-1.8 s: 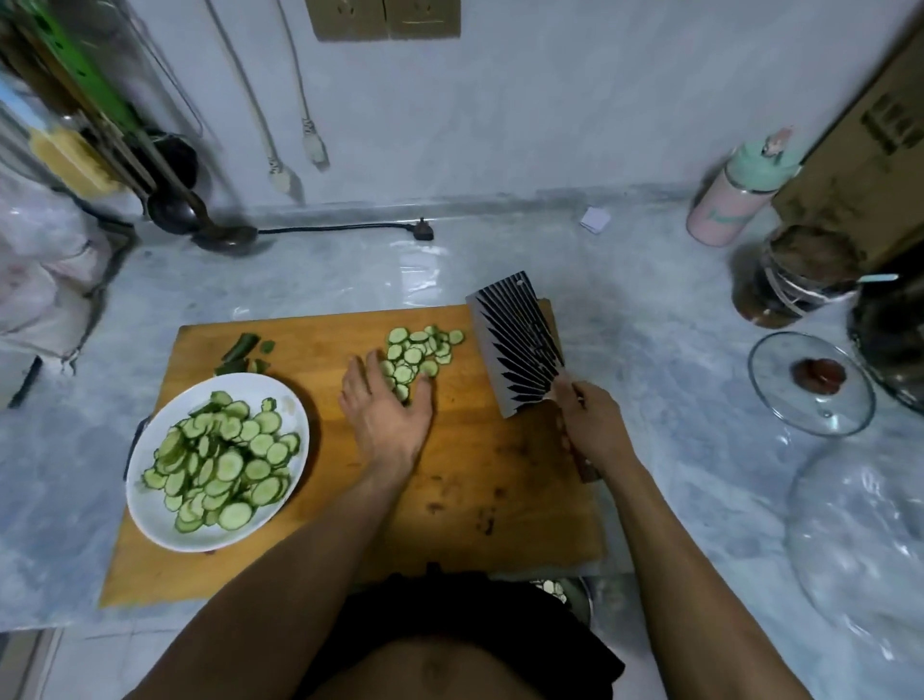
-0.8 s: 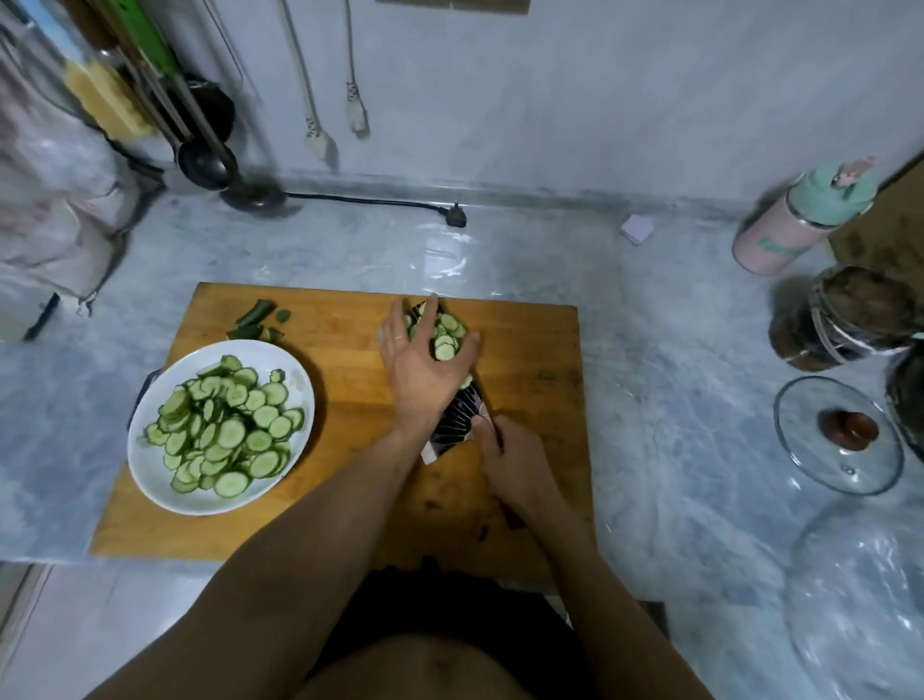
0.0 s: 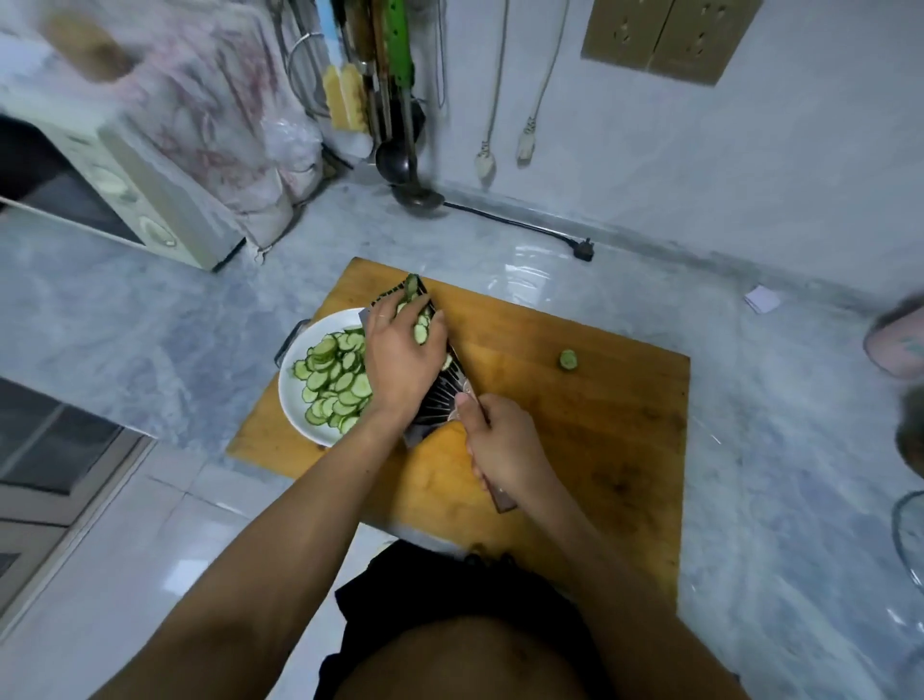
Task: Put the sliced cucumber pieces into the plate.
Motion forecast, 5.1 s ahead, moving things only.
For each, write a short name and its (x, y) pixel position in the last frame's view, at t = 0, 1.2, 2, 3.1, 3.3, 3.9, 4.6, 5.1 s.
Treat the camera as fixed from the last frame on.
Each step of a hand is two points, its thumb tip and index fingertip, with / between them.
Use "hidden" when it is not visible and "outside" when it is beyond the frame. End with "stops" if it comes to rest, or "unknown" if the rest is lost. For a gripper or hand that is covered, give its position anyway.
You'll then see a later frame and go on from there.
black striped cleaver: (442, 387) (428, 352) (629, 392) (458, 361) (472, 368) (485, 380) (470, 377) (469, 379)
white plate of cucumber slices: (339, 378) (339, 378) (339, 378) (339, 378) (339, 378) (339, 378) (362, 378) (350, 378)
left hand: (438, 315)/(427, 302) (383, 392)/(381, 388) (545, 365)/(545, 332) (365, 372)/(363, 344) (381, 368)/(342, 339) (352, 380)/(345, 358) (315, 342)/(310, 337) (314, 424)/(301, 397)
right hand: (461, 390)/(470, 432) (470, 377)/(479, 413) (652, 433)/(633, 470) (501, 389)/(510, 427) (512, 397)/(515, 431) (523, 412)/(527, 450) (507, 409)/(510, 448) (501, 412)/(491, 451)

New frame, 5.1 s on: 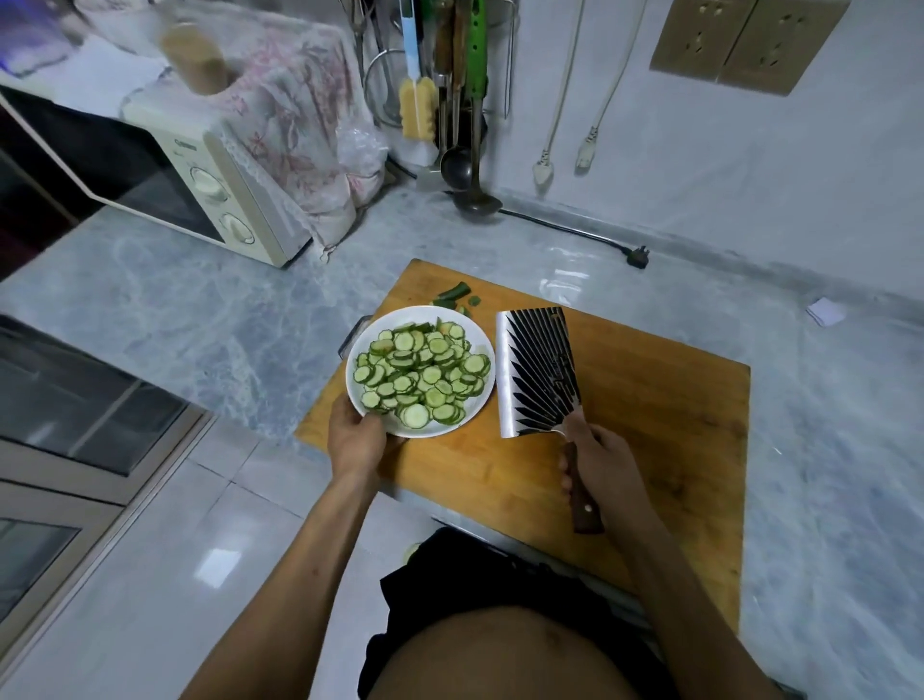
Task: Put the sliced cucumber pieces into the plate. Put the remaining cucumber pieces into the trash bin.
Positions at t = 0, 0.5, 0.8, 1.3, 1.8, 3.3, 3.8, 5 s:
black striped cleaver: (539, 377) (628, 397) (692, 431) (692, 430) (692, 422) (530, 331) (526, 334) (436, 316)
white plate of cucumber slices: (420, 371) (488, 381) (579, 341) (708, 299) stops
dark green cucumber end scraps: (455, 297) (455, 297) (455, 297) (455, 297) (455, 297) (460, 298) (458, 298) (351, 324)
left hand: (385, 412)/(373, 386) (446, 426)/(421, 393) (528, 384)/(516, 349) (659, 317)/(661, 296) (676, 307)/(678, 297) (460, 317)/(468, 266) (468, 310)/(470, 300) (358, 310)/(353, 308)
right hand: (570, 410)/(558, 447) (661, 438)/(634, 474) (723, 471)/(695, 508) (700, 487)/(700, 505) (696, 493)/(723, 494) (552, 384)/(562, 369) (542, 392)/(553, 383) (439, 362)/(448, 370)

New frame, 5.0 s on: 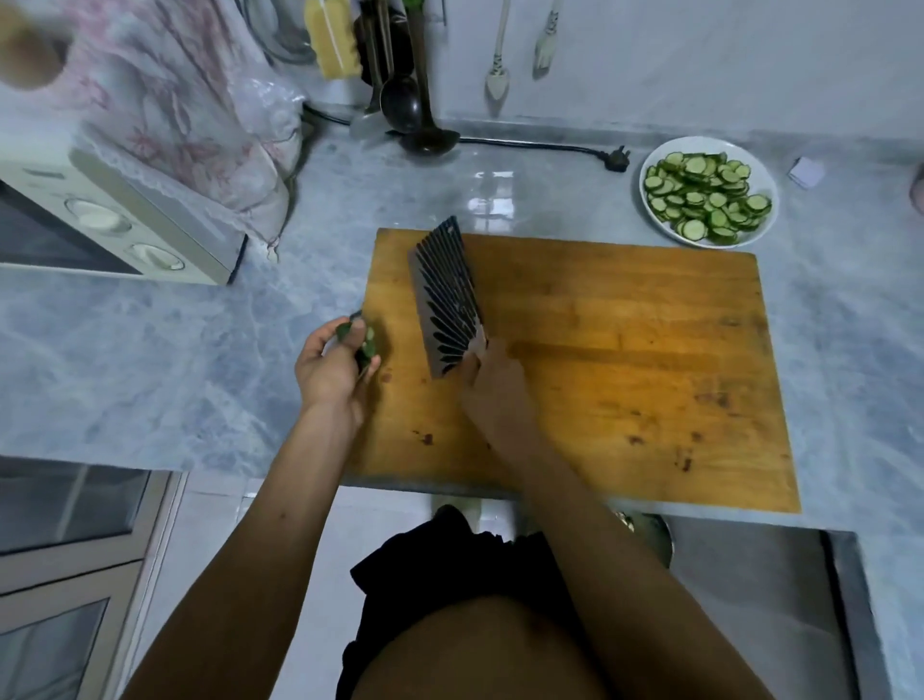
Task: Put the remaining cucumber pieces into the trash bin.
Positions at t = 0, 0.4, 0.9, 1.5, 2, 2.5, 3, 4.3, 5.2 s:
black striped cleaver: (449, 303) (535, 332) (630, 362) (644, 368) (780, 304) (721, 363) (701, 419) (429, 434) (598, 412)
dark green cucumber end scraps: (357, 339) (425, 333) (471, 335) (512, 355) (527, 372) (565, 377) (548, 387) (338, 412) (472, 400)
left hand: (360, 322)/(353, 321) (435, 316)/(427, 309) (492, 328)/(486, 327) (533, 348)/(529, 345) (551, 367)/(542, 361) (593, 372)/(588, 368) (577, 383)/(568, 376) (353, 403)/(344, 402) (489, 389)/(486, 387)
right hand: (470, 354)/(477, 357) (551, 393)/(561, 397) (635, 425)/(642, 436) (677, 431)/(681, 433) (795, 397)/(800, 363) (747, 457)/(743, 417) (698, 498)/(709, 462) (466, 468)/(474, 494) (625, 467)/(622, 482)

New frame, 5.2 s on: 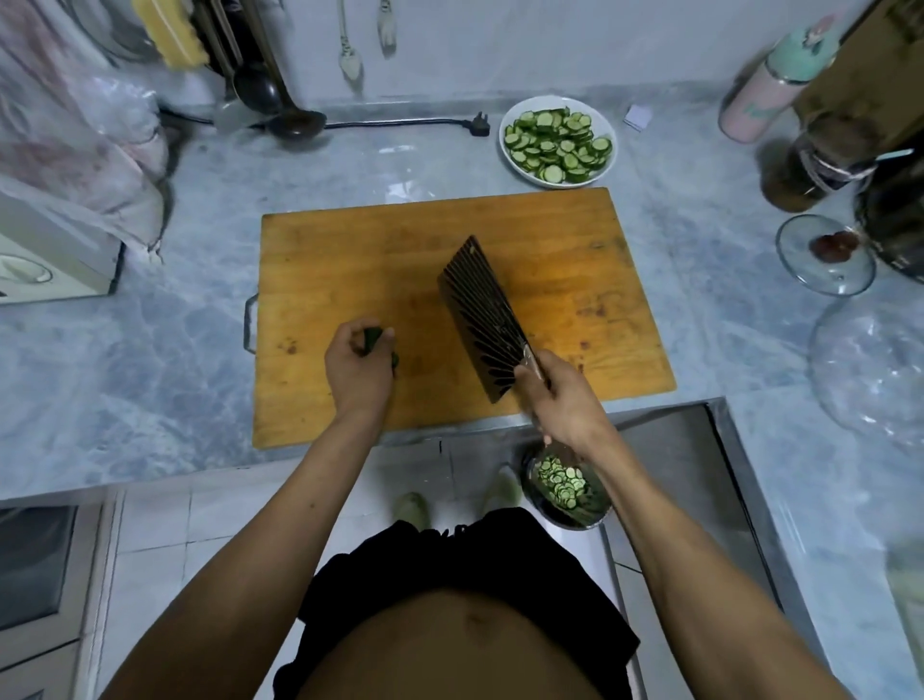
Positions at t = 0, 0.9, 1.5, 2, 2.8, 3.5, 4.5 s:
black striped cleaver: (487, 323) (574, 305) (476, 302) (494, 335) (633, 504) (640, 540) (630, 505)
dark green cucumber end scraps: (377, 343) (416, 318) (439, 289) (471, 319) (607, 485) (626, 519) hidden
left hand: (388, 327)/(384, 324) (432, 304)/(410, 292) (444, 269)/(437, 270) (488, 313)/(473, 296) (622, 481)/(619, 447) (638, 516)/(630, 493) (567, 511)/(577, 478)
right hand: (518, 365)/(520, 380) (599, 340)/(586, 368) (499, 338)/(503, 363) (517, 367)/(514, 393) (642, 556)/(639, 590) (650, 565)/(633, 585) (642, 524)/(642, 545)

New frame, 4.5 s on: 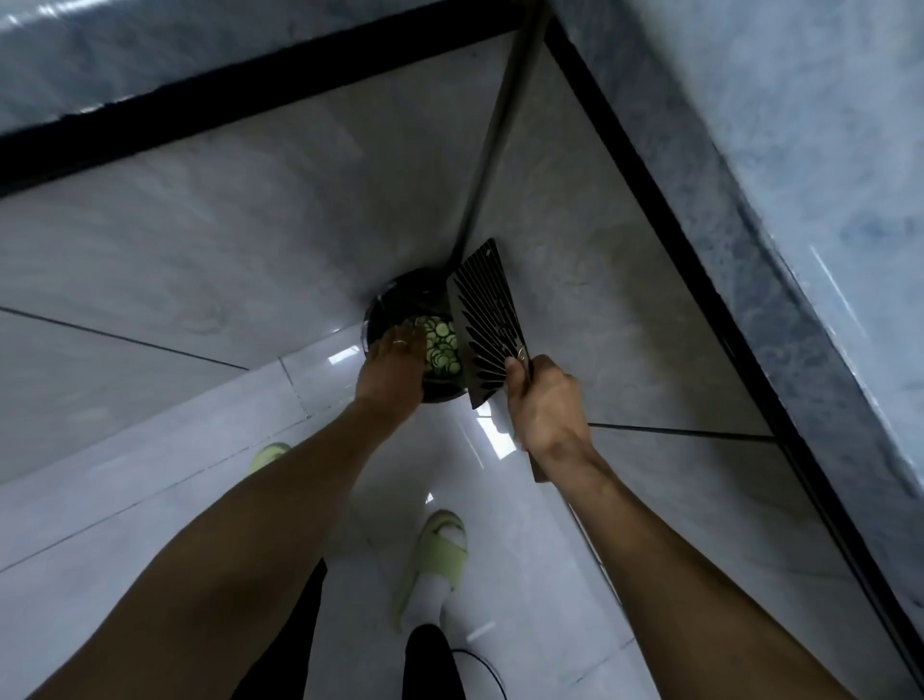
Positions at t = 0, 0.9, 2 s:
black striped cleaver: (487, 328) (490, 378) hidden
left hand: (415, 377)/(418, 323) (298, 386)/(326, 364) unknown
right hand: (510, 351)/(521, 385) (581, 484)/(612, 553) unknown

